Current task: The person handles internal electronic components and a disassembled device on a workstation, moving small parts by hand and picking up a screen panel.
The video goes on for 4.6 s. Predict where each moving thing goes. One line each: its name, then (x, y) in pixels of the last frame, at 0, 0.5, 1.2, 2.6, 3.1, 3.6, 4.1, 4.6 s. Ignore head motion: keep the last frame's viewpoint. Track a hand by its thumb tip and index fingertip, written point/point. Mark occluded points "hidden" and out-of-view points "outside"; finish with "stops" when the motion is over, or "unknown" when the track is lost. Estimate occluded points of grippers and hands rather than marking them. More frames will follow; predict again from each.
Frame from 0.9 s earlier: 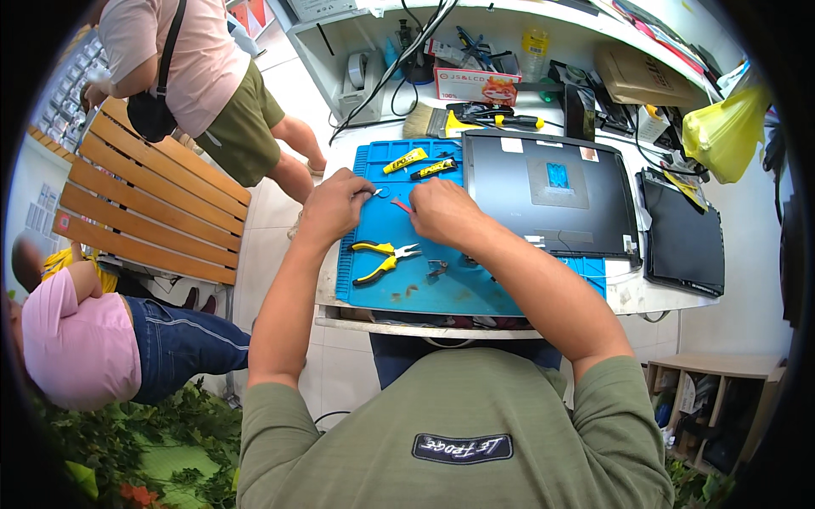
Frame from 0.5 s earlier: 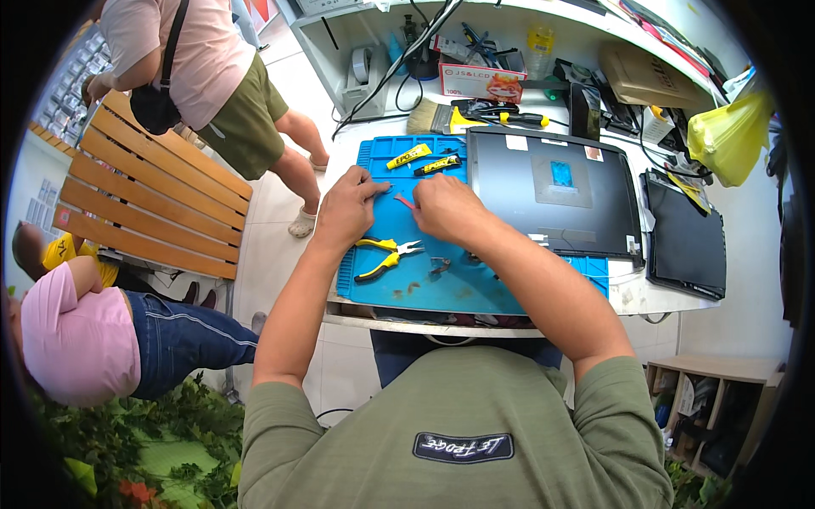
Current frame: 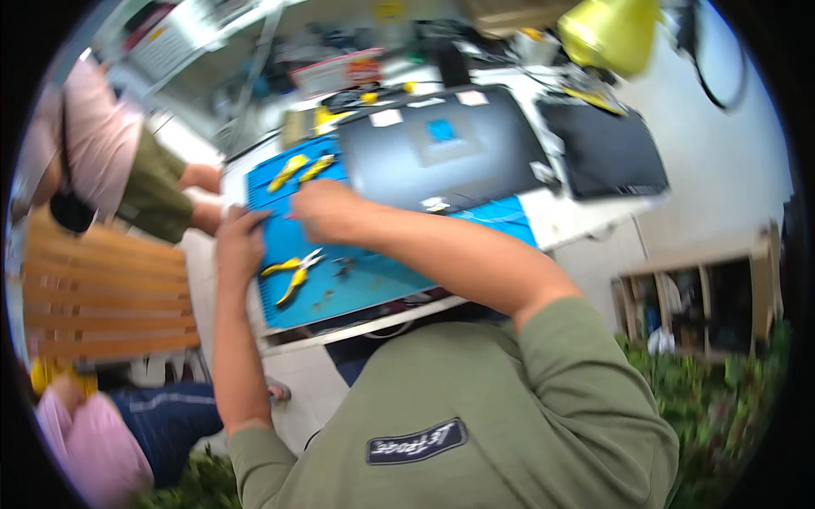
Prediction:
red plastic pry tool: (290, 216) (308, 189) (342, 236) (439, 244) (428, 260) (428, 263) (444, 268) (444, 249)
tiny silver component: (281, 202) (282, 192) hidden (111, 61) hidden hidden hidden hidden
left hand: (258, 222)/(265, 212) (277, 192)/(277, 178) (245, 179)/(256, 179) (112, 64)/(105, 63) (112, 47)/(115, 28) (125, 34)/(136, 8) (132, 32)/(141, 4) (69, 147)/(61, 136)
right hand: (314, 224)/(312, 221) (320, 204)/(329, 200) (357, 246)/(364, 248) (449, 260)/(452, 259) (443, 273)/(444, 272) (444, 277)/(446, 275) (457, 280)/(459, 278) (458, 265)/(462, 260)

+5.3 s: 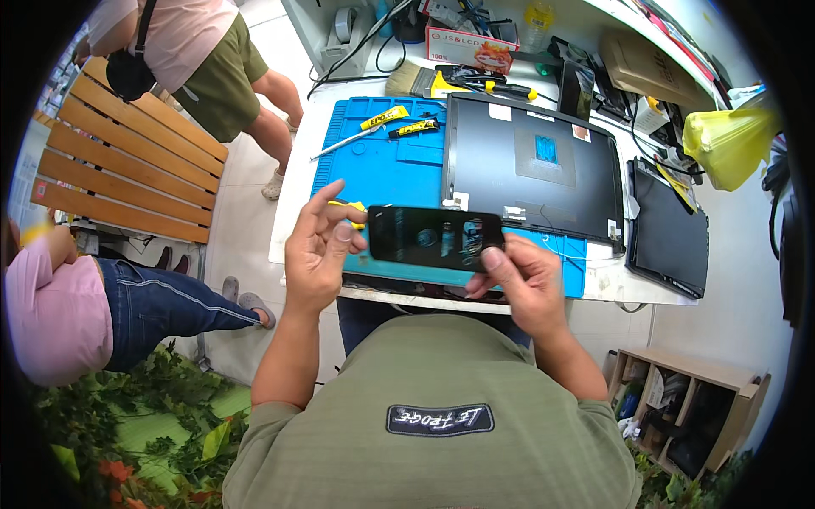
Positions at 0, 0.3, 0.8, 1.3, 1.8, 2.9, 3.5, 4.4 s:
black phone screen panel: (434, 238) (497, 203) (362, 197) (475, 192) (368, 241) (372, 257) (401, 268) (401, 268)
yellow-handled pliers: (353, 207) (353, 207) (353, 207) (353, 207) (349, 141) stops
small metal hinge piece: (409, 236) (410, 237) (334, 237) (348, 245) hidden (350, 211) (340, 201) (405, 246)
left hand: (363, 232)/(348, 192) (401, 245)/(403, 234) (333, 246)/(329, 239) (346, 244)/(346, 238) (348, 168)/(345, 163) (362, 217)/(355, 214) (346, 205)/(345, 198) (402, 245)/(403, 242)
right hand: (488, 255)/(479, 270) (529, 214)/(520, 235) (423, 174)/(423, 200) (536, 206)/(512, 220) (415, 231)/(428, 244) (430, 236)/(440, 230) (411, 190)/(400, 175) (414, 260)/(421, 239)

